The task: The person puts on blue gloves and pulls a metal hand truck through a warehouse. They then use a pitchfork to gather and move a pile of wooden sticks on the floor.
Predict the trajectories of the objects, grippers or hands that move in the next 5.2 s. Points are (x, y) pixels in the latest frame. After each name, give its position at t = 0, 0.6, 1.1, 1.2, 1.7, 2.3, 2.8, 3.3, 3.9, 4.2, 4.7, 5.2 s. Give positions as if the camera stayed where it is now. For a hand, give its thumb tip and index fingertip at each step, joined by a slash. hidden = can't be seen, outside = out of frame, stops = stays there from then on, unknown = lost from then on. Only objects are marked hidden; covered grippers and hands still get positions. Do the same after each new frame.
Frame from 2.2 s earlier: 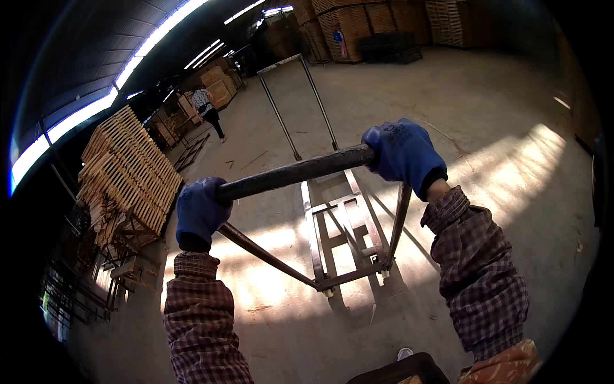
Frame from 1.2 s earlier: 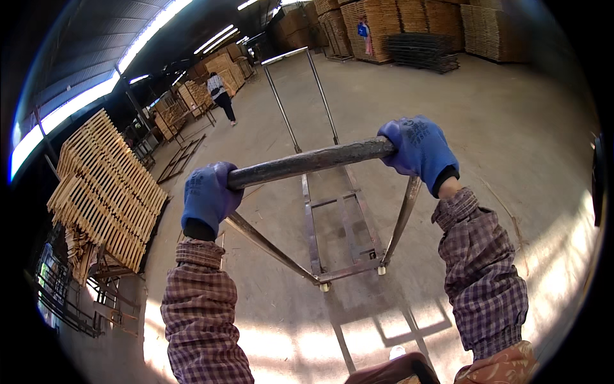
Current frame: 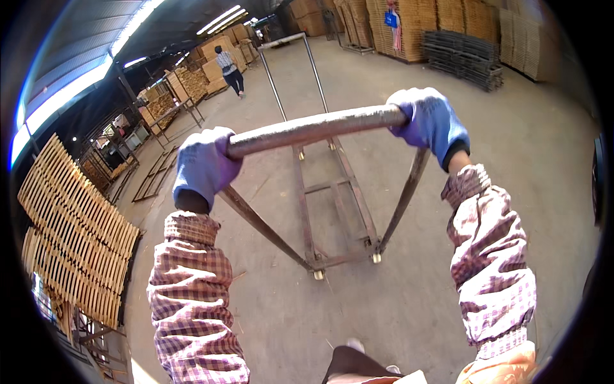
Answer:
metal hand truck with tall handles: (326, 186) (299, 178) (286, 114) (277, 111) (301, 67) (292, 50) (291, 43) (293, 41) (303, 33) (300, 32) (293, 35) (289, 32)
left hand: (229, 137)/(225, 130) (202, 144)/(199, 140) (209, 110)/(208, 106) (215, 102)/(213, 99) (264, 62)/(262, 60) (271, 47)/(270, 46) (281, 39)/(280, 39) (300, 31)/(300, 31) (300, 29)/(299, 27) (296, 28)/(295, 27) (292, 28)/(291, 27) (284, 27)/(283, 26)
right hand: (391, 107)/(389, 100) (341, 110)/(345, 104) (296, 84)/(299, 82) (294, 78)/(296, 76) (316, 49)/(316, 49) (304, 40)/(305, 39) (307, 34)/(307, 32) (324, 28)/(322, 26) (317, 26)/(316, 24) (311, 25)/(311, 25) (307, 25)/(306, 24) (301, 24)/(300, 23)

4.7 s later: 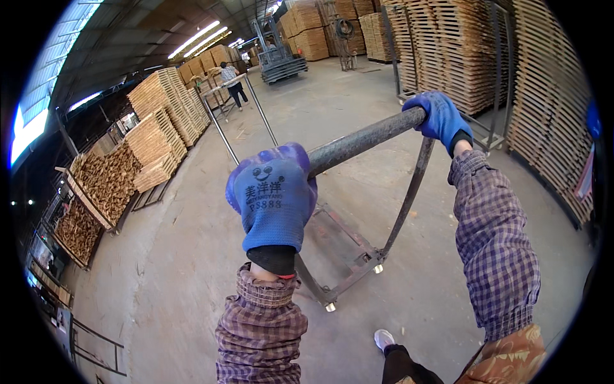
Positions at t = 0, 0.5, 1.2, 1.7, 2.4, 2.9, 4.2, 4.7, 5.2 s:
metal hand truck with tall handles: (305, 219) (272, 233) (175, 200) (138, 198) (181, 135) (191, 120) (232, 91) (260, 77) (268, 68)
left hand: (297, 139)/(284, 134) (188, 173)/(176, 157) (131, 162)/(129, 156) (112, 164)/(112, 155) (155, 113)/(155, 107) (172, 95)/(172, 92) (220, 65)/(220, 59) (244, 61)/(246, 57) (258, 57)/(258, 52)
right hand: (413, 97)/(405, 84) (394, 102)/(387, 87) (239, 110)/(243, 104) (185, 129)/(189, 121) (219, 89)/(224, 83) (244, 72)/(245, 66) (279, 51)/(279, 46) (296, 54)/(295, 49) (289, 48)/(290, 47)

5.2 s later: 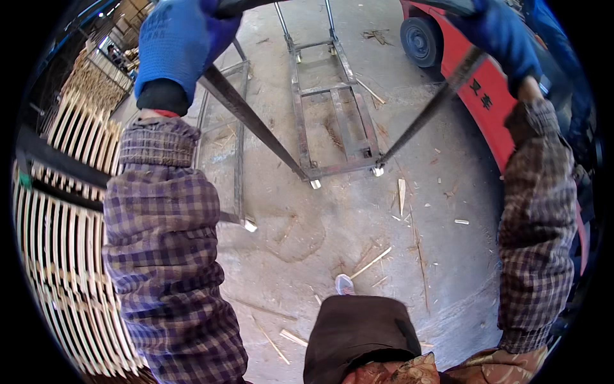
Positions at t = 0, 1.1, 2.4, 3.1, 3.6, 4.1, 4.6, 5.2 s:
metal hand truck with tall handles: (325, 89) outside outside outside outside outside outside outside
left hand: (225, 14)/outside outside outside outside outside outside outside outside
right hand: (454, 3)/(460, 3) outside outside outside outside outside outside outside

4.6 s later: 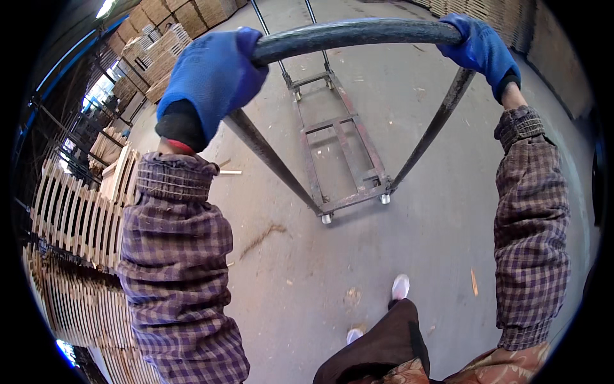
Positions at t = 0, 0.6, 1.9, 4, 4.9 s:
metal hand truck with tall handles: (329, 124) (315, 121) (306, 12) outside outside
left hand: (260, 57)/(255, 49) (237, 59)/(235, 51) outside outside outside
right hand: (441, 40)/(439, 28) (421, 25)/(421, 14) outside outside outside

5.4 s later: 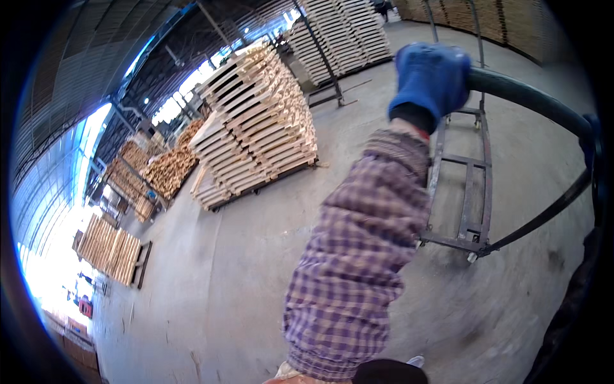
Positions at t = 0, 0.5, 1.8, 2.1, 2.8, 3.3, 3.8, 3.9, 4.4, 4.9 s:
metal hand truck with tall handles: (462, 160) (496, 80) (511, 47) (516, 38) (516, 26) (516, 21) (512, 16) (512, 15) (515, 9) (511, 9)
left hand: (465, 79)/(459, 75) (492, 37)/(489, 34) (508, 26)/(506, 24) (507, 21)/(505, 19) (505, 8)/(504, 7) (506, 5)/(505, 4) (508, 6)/(507, 5) (507, 5)/(506, 3) (508, 0)/outside outside

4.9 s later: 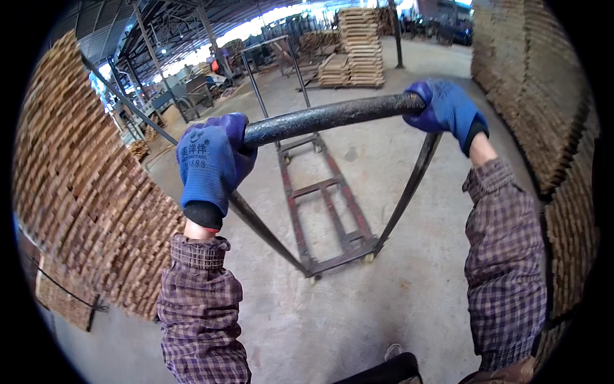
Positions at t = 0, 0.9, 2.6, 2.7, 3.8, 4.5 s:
metal hand truck with tall handles: (315, 187) (382, 119) (380, 49) (378, 49) (337, 37) (283, 14)
left hand: (241, 138)/(240, 128) (336, 70)/(332, 66) (382, 34)/(381, 32) (380, 34)/(380, 32) (350, 14)/(349, 15) (279, 2)/(277, 1)
right hand: (406, 111)/(410, 103) (421, 72)/(419, 62) (393, 38)/(392, 33) (391, 38)/(390, 33) (370, 22)/(368, 17) (310, 2)/outside

